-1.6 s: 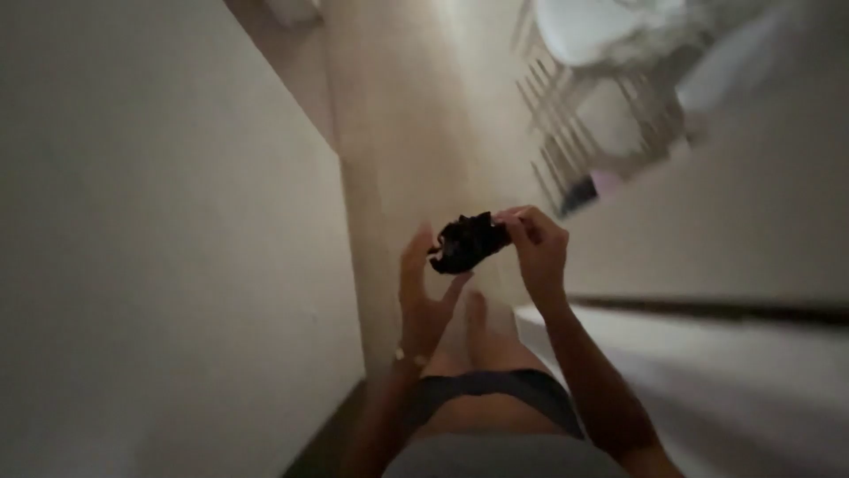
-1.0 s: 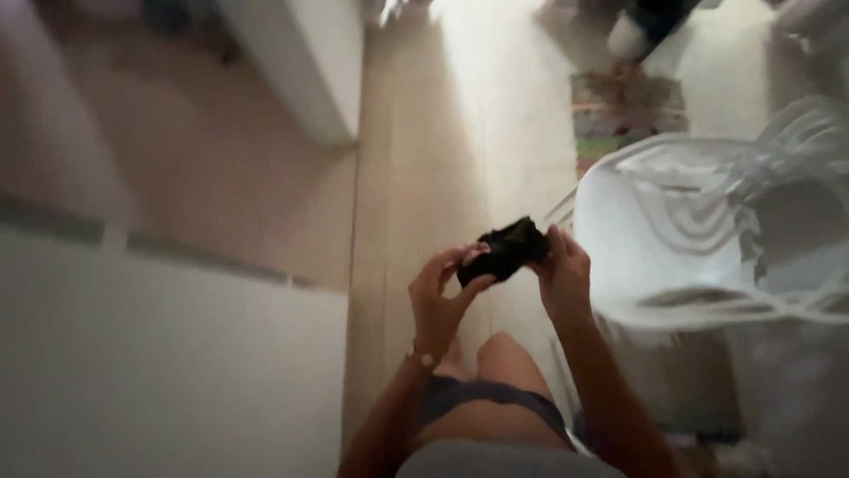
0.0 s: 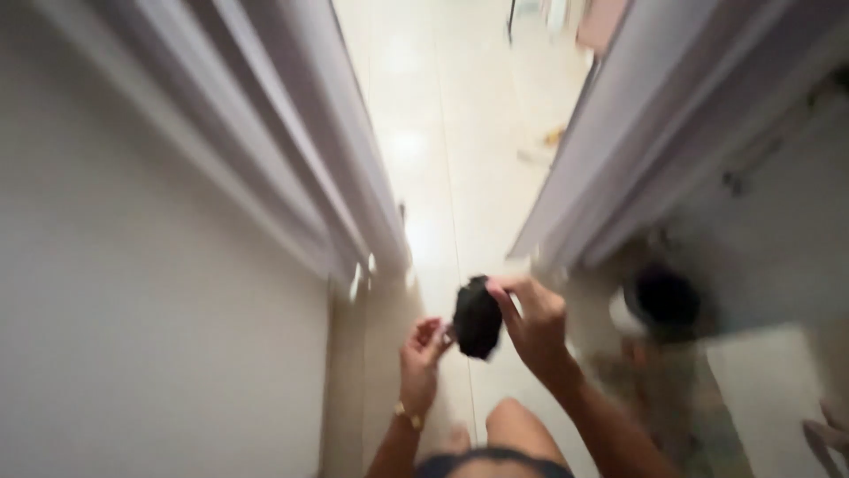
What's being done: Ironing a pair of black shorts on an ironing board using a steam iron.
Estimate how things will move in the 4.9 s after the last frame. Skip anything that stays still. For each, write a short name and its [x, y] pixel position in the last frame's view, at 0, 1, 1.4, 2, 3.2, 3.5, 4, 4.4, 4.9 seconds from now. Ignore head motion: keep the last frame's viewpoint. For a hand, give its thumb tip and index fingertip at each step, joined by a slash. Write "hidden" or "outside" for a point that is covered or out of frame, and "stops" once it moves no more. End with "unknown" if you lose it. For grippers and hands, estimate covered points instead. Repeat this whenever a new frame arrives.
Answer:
black shorts: [478, 317] outside outside outside outside outside outside outside outside
left hand: [442, 330]/[441, 321] outside outside outside outside outside outside outside outside
right hand: [495, 291]/[496, 289] outside outside outside outside outside outside outside outside

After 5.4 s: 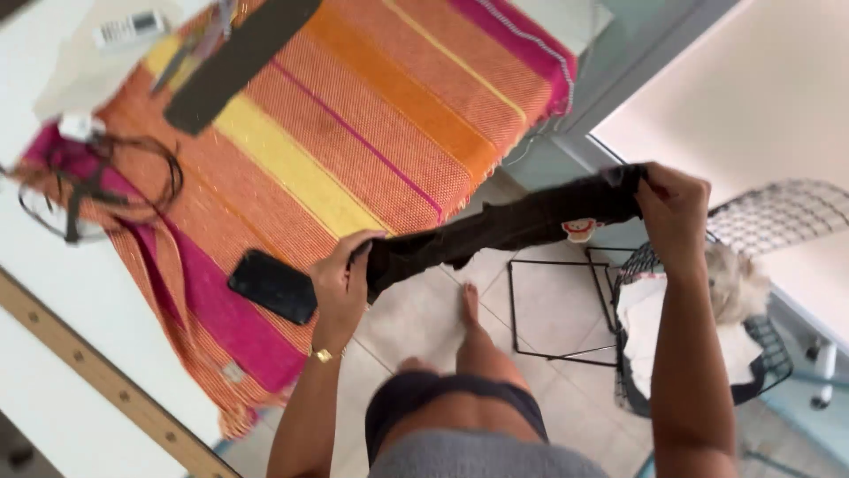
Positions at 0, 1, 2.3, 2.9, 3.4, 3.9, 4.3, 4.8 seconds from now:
black shorts: [507, 226] [407, 114] [400, 110] [391, 90] [397, 96] [402, 101] stops
red lion patch: [578, 228] [425, 60] [421, 52] [411, 34] [416, 41] [419, 46] stops
left hand: [367, 244]/[379, 231] [369, 186]/[355, 197] [309, 137]/[306, 144] [297, 125]/[290, 124] [399, 81]/[370, 57] [434, 112]/[376, 65] [454, 149]/[445, 127] [462, 225]/[461, 180]
right hand: [645, 188]/[639, 196] [485, 69]/[494, 58] [393, 8]/[393, 1] outside [422, 102]/[403, 90] [445, 113]/[421, 106] [506, 127]/[489, 125] [529, 118]/[507, 101]

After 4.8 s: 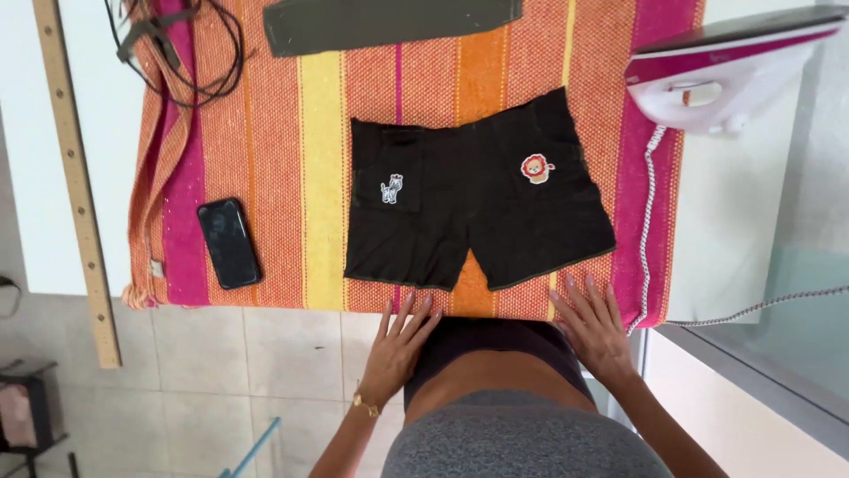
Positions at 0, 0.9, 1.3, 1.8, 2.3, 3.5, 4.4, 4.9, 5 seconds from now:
left hand: [407, 336]/[439, 311] [454, 426]/[444, 387] [413, 402]/[412, 367] [371, 368]/[376, 336] [396, 385]/[407, 350] [393, 368]/[408, 346] [395, 369]/[407, 344] [402, 391]/[412, 351] [398, 385]/[417, 349]
right hand: [555, 322]/[552, 293] outside/[611, 431] [567, 459]/[567, 399] [511, 417]/[521, 353] [556, 335]/[542, 318] [543, 169]/[545, 162] [550, 159]/[552, 154] [563, 205]/[530, 174] [555, 198]/[535, 169]

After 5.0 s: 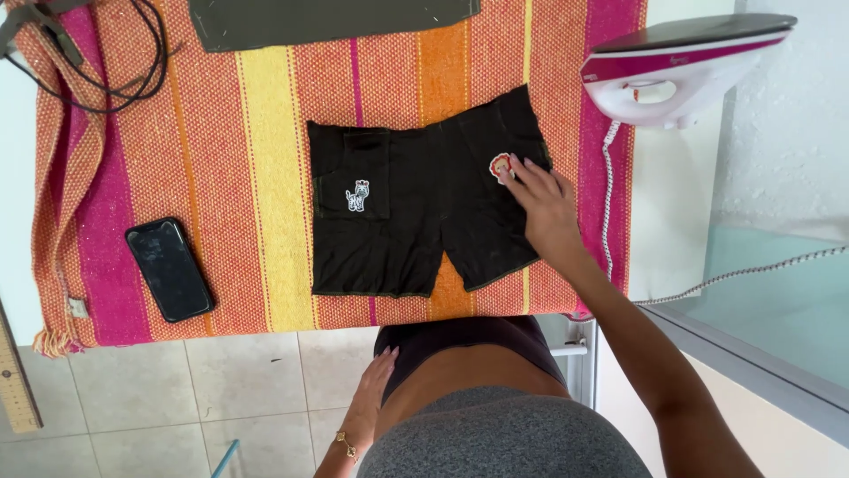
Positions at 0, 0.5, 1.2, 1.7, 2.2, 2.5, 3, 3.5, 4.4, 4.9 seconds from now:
white and magenta steam iron: [677, 74] [658, 75] [633, 77] [611, 107] stops
left hand: [381, 398]/[397, 358] [384, 390]/[409, 344] [376, 388]/[411, 339] [393, 406]/[413, 339] [396, 395]/[411, 340] [410, 400]/[409, 339] [388, 394]/[409, 339] [394, 400]/[407, 345] [402, 420]/[402, 353] [395, 410]/[401, 354]
right hand: [528, 199]/[508, 171] [558, 213]/[572, 197] [651, 78]/[656, 72] [619, 135]/[658, 42] [619, 129]/[663, 42] [615, 115]/[662, 47] [612, 112]/[667, 37] [624, 134]/[645, 52] [615, 124]/[665, 38] [616, 107]/[665, 51]

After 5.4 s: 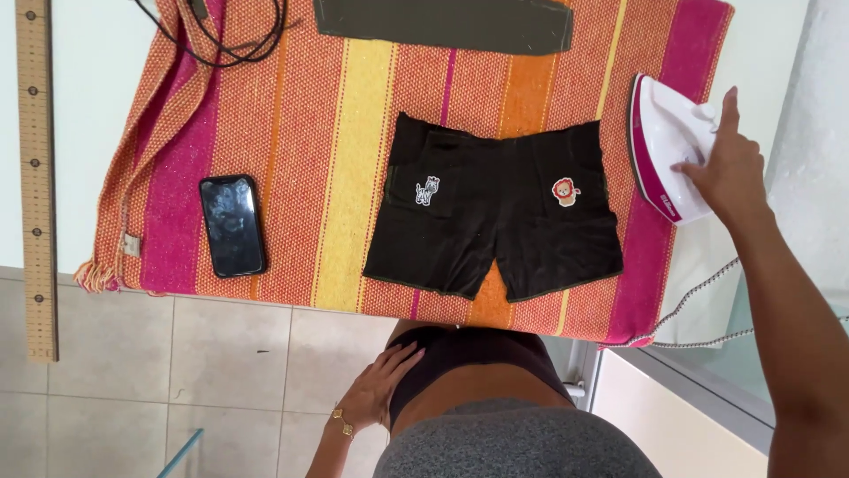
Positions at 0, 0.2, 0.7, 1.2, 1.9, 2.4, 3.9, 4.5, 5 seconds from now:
black shorts: [496, 208] [496, 208] [496, 208] [496, 208] [496, 202] [519, 157] [484, 202] stops
white and magenta steam iron: [677, 146] [675, 147] [674, 148] [673, 148] [694, 149] [694, 149] [575, 218] [596, 209] [547, 181]
left hand: [399, 414]/[422, 349] [408, 413]/[422, 348] [405, 408]/[425, 344] [396, 401]/[423, 343] [406, 130]/[404, 118] [411, 269]/[433, 260] [383, 207]/[356, 181] [381, 206]/[354, 182] [376, 209]/[345, 187]
right hand: [672, 169]/[736, 90] [669, 165]/[739, 93] [674, 174]/[716, 107] [666, 162]/[737, 97] [596, 134]/[599, 124] [651, 224]/[643, 214] [580, 221]/[586, 228] [607, 203]/[610, 216] [545, 183]/[560, 196]

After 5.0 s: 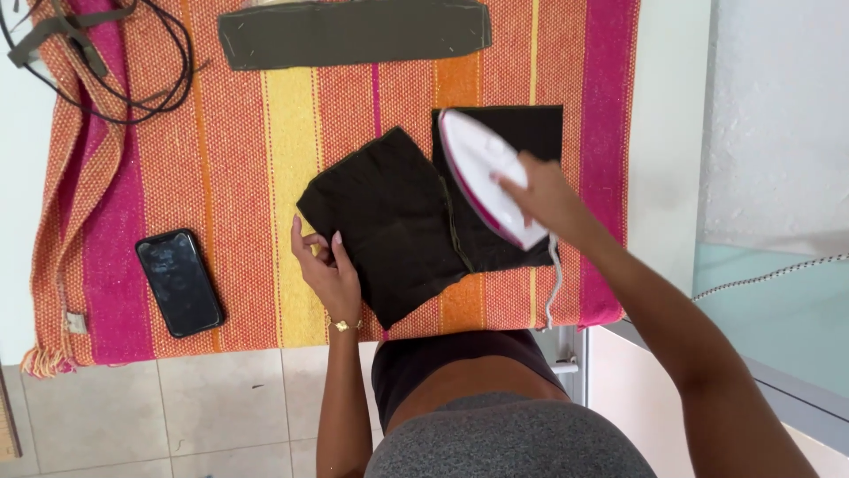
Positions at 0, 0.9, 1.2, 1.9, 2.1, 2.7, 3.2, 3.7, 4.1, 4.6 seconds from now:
white and magenta steam iron: [492, 181] [478, 177] [505, 148] [546, 154] [494, 165] [489, 217] [486, 215] [488, 227] [490, 241] [545, 246]
right hand: [491, 182]/[509, 191] [475, 171]/[492, 183] [505, 131]/[519, 146] [548, 141]/[555, 154] [507, 153]/[513, 161] [500, 211]/[511, 217] [489, 219]/[501, 228] [488, 230]/[505, 243] [491, 243]/[506, 256] [555, 241]/[561, 257]

